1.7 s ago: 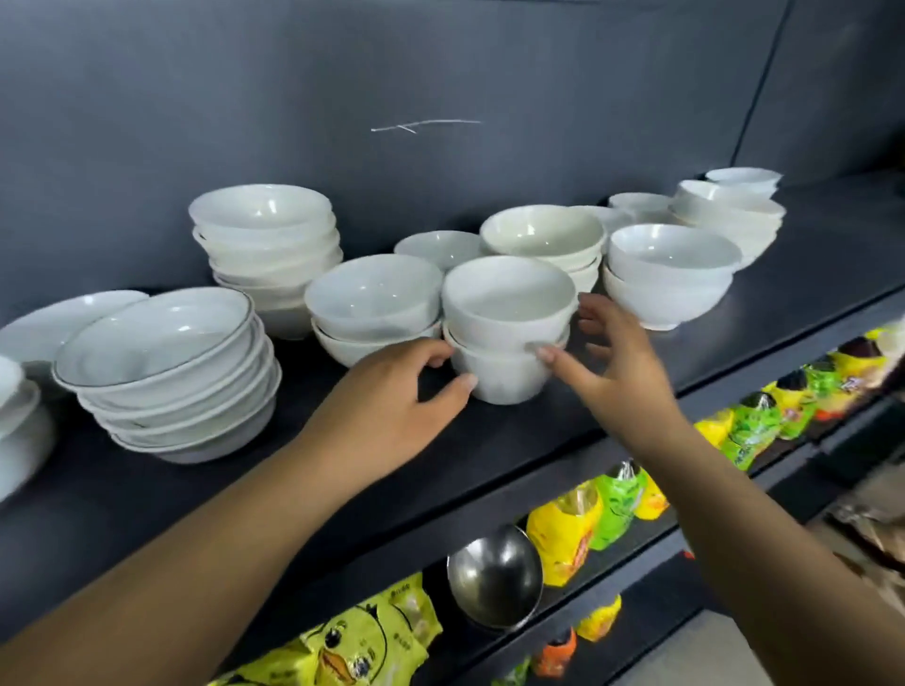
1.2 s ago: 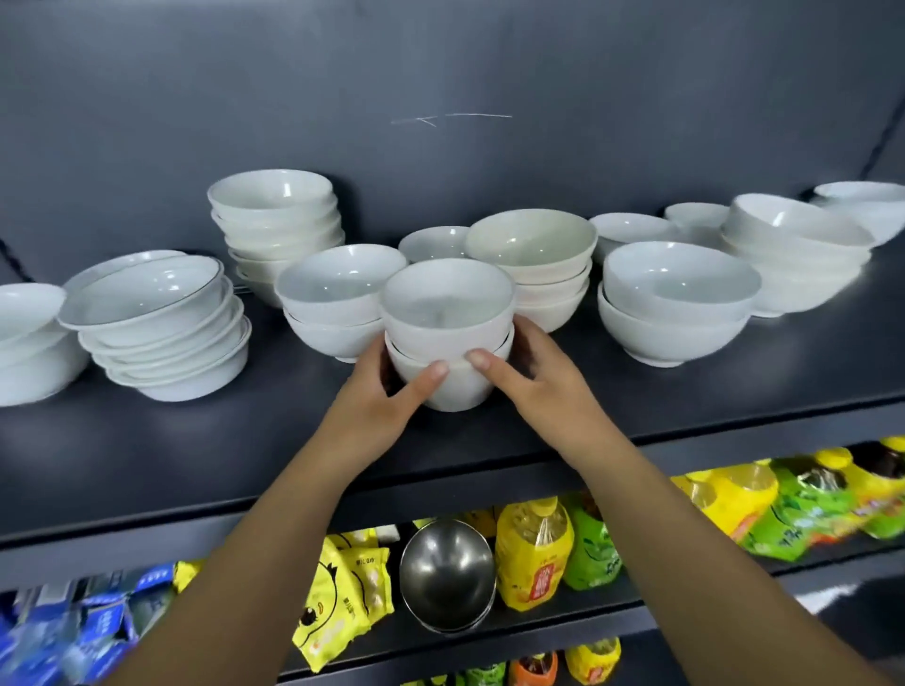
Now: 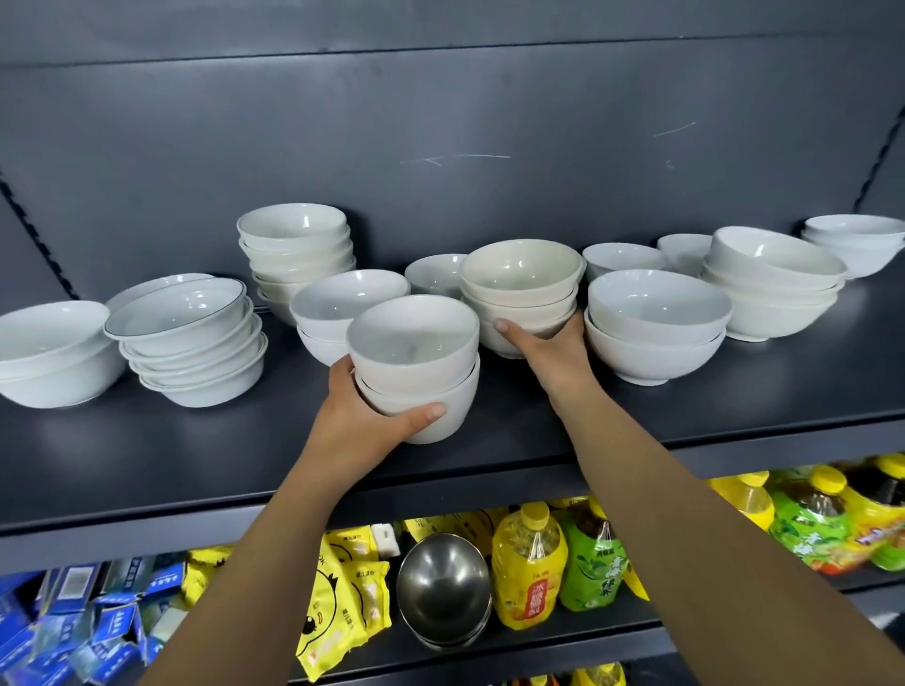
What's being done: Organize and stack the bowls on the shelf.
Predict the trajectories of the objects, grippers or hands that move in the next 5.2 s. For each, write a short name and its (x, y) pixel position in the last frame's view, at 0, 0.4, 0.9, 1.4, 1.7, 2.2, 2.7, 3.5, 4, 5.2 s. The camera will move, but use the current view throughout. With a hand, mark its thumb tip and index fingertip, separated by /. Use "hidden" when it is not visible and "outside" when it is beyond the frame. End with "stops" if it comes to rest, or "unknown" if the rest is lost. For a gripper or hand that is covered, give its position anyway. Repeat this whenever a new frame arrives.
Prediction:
stack of two deep white bowls: (414, 366) (413, 365) (288, 392) (250, 384) (253, 384) (278, 366) (300, 343) stops
stack of two white footed bowls: (339, 311) (339, 311) (339, 311) (354, 321) (358, 322) (406, 355) (430, 364) (429, 377) (549, 347) outside
left hand: (436, 401)/(368, 339) (441, 397)/(365, 337) (324, 428)/(235, 378) (290, 412)/(190, 378) (288, 414)/(192, 377) (310, 389)/(206, 367) (329, 355)/(250, 357) (440, 410)/(409, 346) (557, 411)/(517, 320) outside
right hand: (485, 314)/(557, 292) (505, 312)/(547, 303) (500, 337)/(506, 349) (351, 351)/(411, 296) (350, 355)/(388, 299) (406, 398)/(438, 319) (444, 409)/(459, 331) (442, 418)/(458, 336) (581, 415)/(588, 324) outside

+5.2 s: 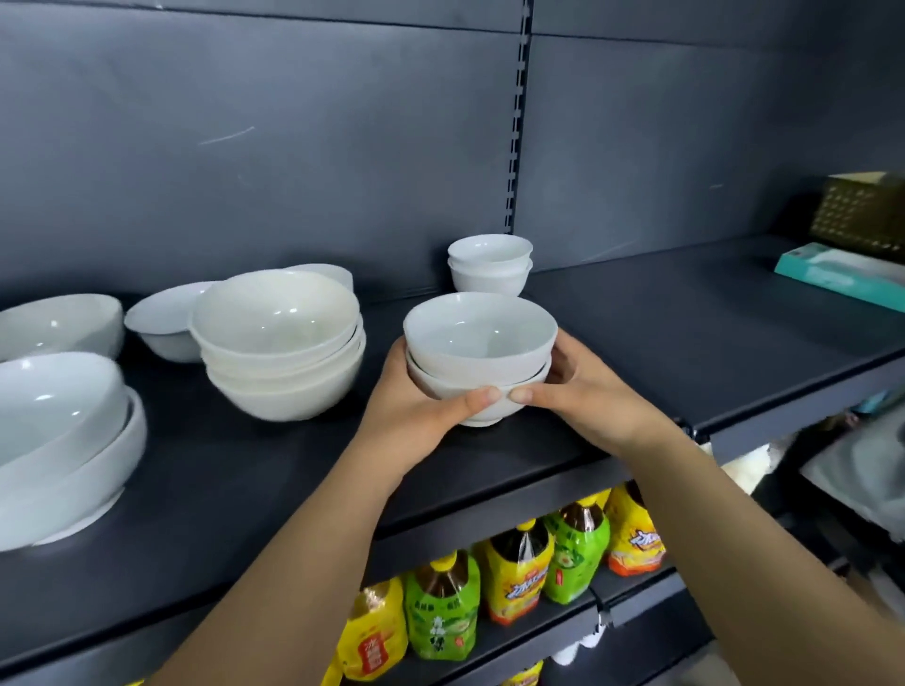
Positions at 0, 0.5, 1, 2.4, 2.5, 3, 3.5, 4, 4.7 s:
stack of two white footed bowls: (479, 355) (438, 304) (422, 278) (426, 271) stops
stack of two white flared bowls: (491, 265) (491, 265) (500, 264) (540, 275) stops
stack of three cream bowls: (280, 344) (280, 344) (280, 344) (271, 337) (260, 344) (218, 384) (216, 391) (208, 390) (266, 327)
deep white bowl: (325, 277) (325, 277) (325, 277) (325, 277) (325, 277) (325, 277) (310, 303) (339, 325) (456, 357)
left hand: (497, 397)/(451, 323) (473, 327)/(387, 307) (448, 294)/(366, 285) (360, 385)/(193, 329) (330, 387)/(172, 341) (312, 417)/(143, 384) (329, 413)/(145, 390) (310, 421)/(138, 398) (344, 357)/(232, 340)
right hand: (507, 397)/(498, 324) (519, 289)/(539, 267) (492, 279)/(503, 252) (326, 330)/(313, 331) (329, 334)/(314, 333) (311, 292)/(351, 281) (281, 307)/(332, 275) (316, 329)/(353, 299) (477, 371)/(435, 319)

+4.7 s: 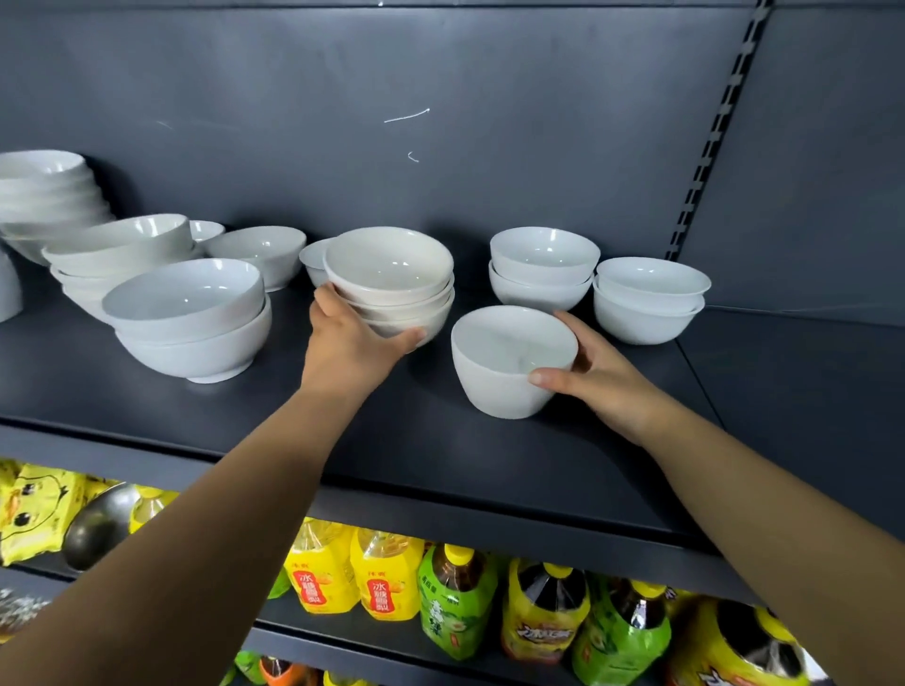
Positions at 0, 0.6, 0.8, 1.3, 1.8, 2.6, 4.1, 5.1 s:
stack of three cream bowls: (390, 284) (418, 264) (410, 258) stops
deep white bowl: (513, 359) (522, 355) (518, 359) (10, 451) outside outside outside outside
left hand: (422, 326)/(343, 283) (443, 294)/(376, 261) (464, 366)/(439, 320) outside unknown
right hand: (525, 380)/(517, 316) (542, 382)/(530, 318) (537, 385)/(522, 319) (10, 398)/(63, 370) outside outside outside/(22, 190) (107, 177)/(193, 201)

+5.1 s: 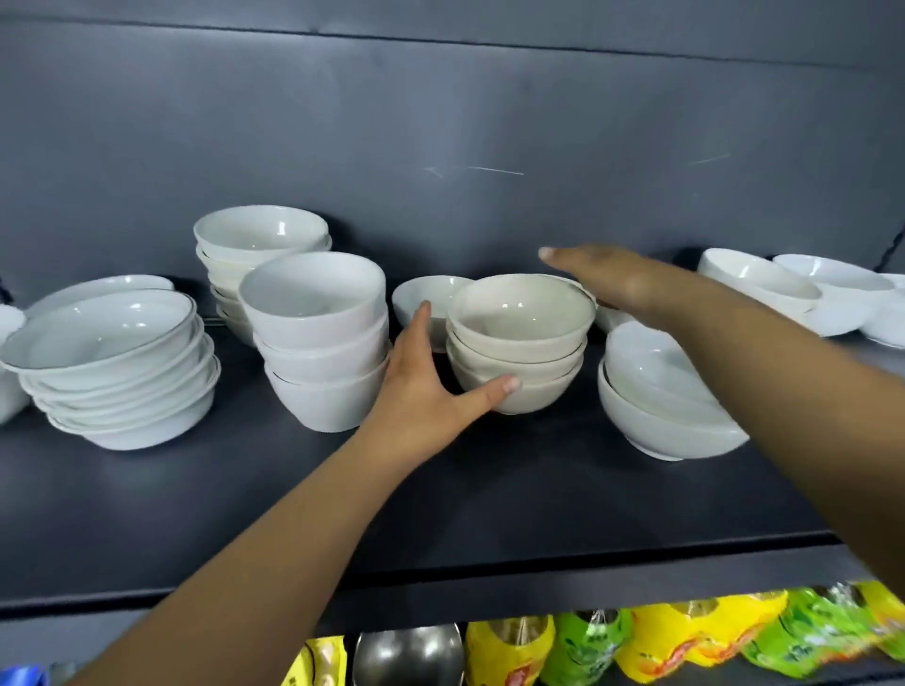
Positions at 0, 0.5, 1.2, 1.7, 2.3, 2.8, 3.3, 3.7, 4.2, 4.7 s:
stack of two cream bowls: (516, 375) (514, 395) (490, 411) stops
cream bowl: (520, 318) (493, 342) (404, 349) stops
bluish-white bowl: (428, 301) (428, 301) (428, 301) (448, 289) (520, 90) (737, 156) (719, 335) (731, 340) (874, 338) outside
stack of two wide white bowls: (665, 397) (665, 397) (665, 397) (665, 397) (665, 397) (665, 397) (665, 397) (692, 420) (845, 414) outside
left hand: (516, 379)/(430, 290) (566, 422)/(433, 307) (526, 276)/(510, 316) (506, 275)/(459, 317) (573, 131)/(442, 57) (820, 193)/(618, 127) (761, 373)/(690, 303) (804, 395)/(670, 309) outside/(822, 298) outside
right hand: (525, 242)/(540, 259) (507, 293)/(489, 319) (455, 279)/(470, 283) (462, 263)/(477, 268) (550, 88)/(556, 113) (829, 164)/(683, 152) (746, 387)/(696, 310) (777, 402)/(718, 313) outside/(856, 326) outside

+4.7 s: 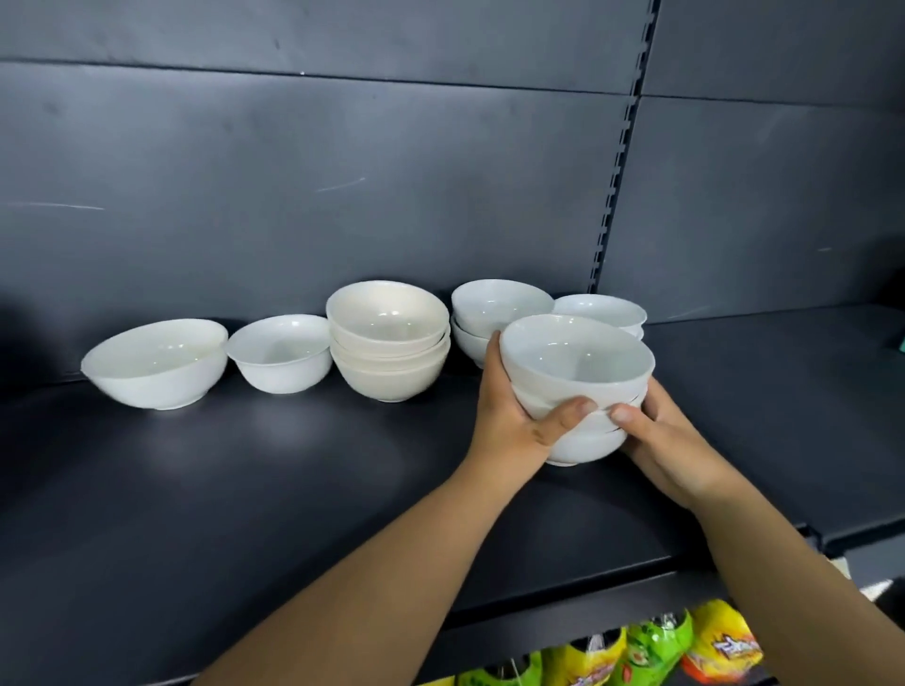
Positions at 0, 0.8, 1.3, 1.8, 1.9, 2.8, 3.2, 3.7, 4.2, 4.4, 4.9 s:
stack of two wide white bowls: (580, 429) (575, 411) stops
off-white footed bowl: (157, 364) (157, 364) (157, 364) (157, 365) (157, 368) (199, 426) (220, 372) (393, 254) (389, 297) (387, 301) (371, 298)
left hand: (611, 395)/(538, 325) (457, 460)/(472, 434) (191, 489)/(195, 470) (83, 539)/(109, 531) (92, 525)/(105, 520) (144, 398)/(132, 385) (121, 321)/(176, 332) (370, 284)/(358, 244) (373, 322)/(361, 290) (379, 322)/(362, 294) (296, 280)/(294, 258)
right hand: (602, 411)/(585, 351) (612, 394)/(645, 357) (254, 415)/(289, 363) (153, 388)/(183, 357) (155, 390)/(191, 369) (238, 380)/(237, 374) (253, 322)/(248, 326) (425, 294)/(450, 248) (409, 333)/(439, 303) (403, 325)/(441, 302) (374, 277)/(371, 230)

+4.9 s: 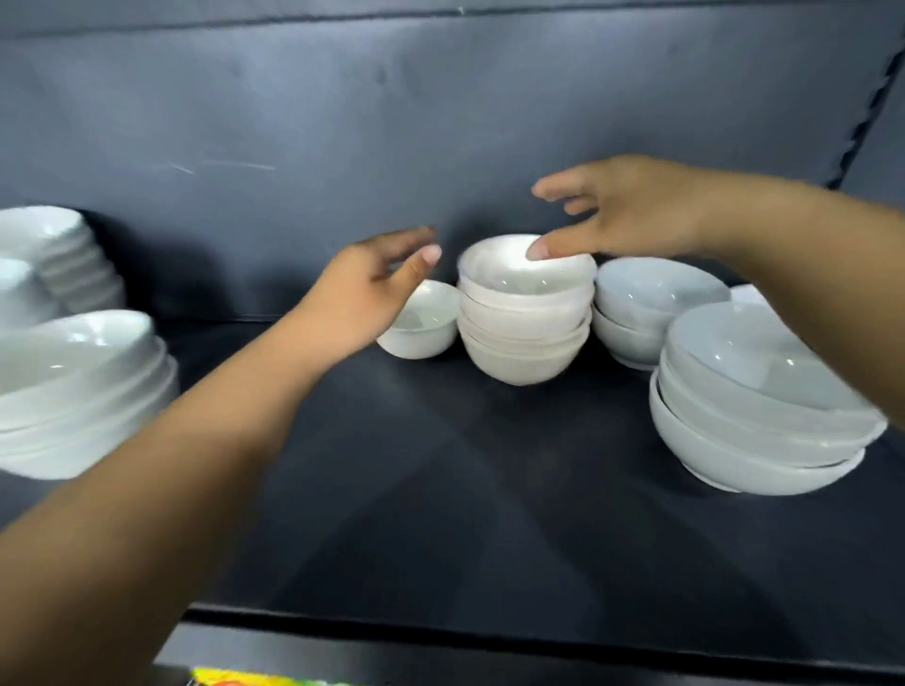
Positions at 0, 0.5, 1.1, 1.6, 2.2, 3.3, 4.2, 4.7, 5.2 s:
stack of two cream bowls: (82, 429) (82, 429) (82, 429) (82, 429) (82, 429) (180, 406) (268, 385) (256, 381) (248, 380)
cream bowl: (68, 361) (68, 361) (68, 361) (68, 361) (68, 361) (147, 354) (476, 223) (483, 255) (380, 252)
left hand: (435, 248)/(435, 224) outside outside outside outside (165, 440)/(154, 343) (259, 404)/(270, 294) (219, 437)/(256, 290) (206, 419)/(231, 284)
right hand: (519, 251)/(518, 195) (86, 531)/(124, 519) outside/(4, 487) (9, 439)/(45, 473) outside/(114, 411) (132, 378)/(207, 353) (473, 222)/(541, 227) (481, 253)/(550, 259) (303, 307)/(337, 246)

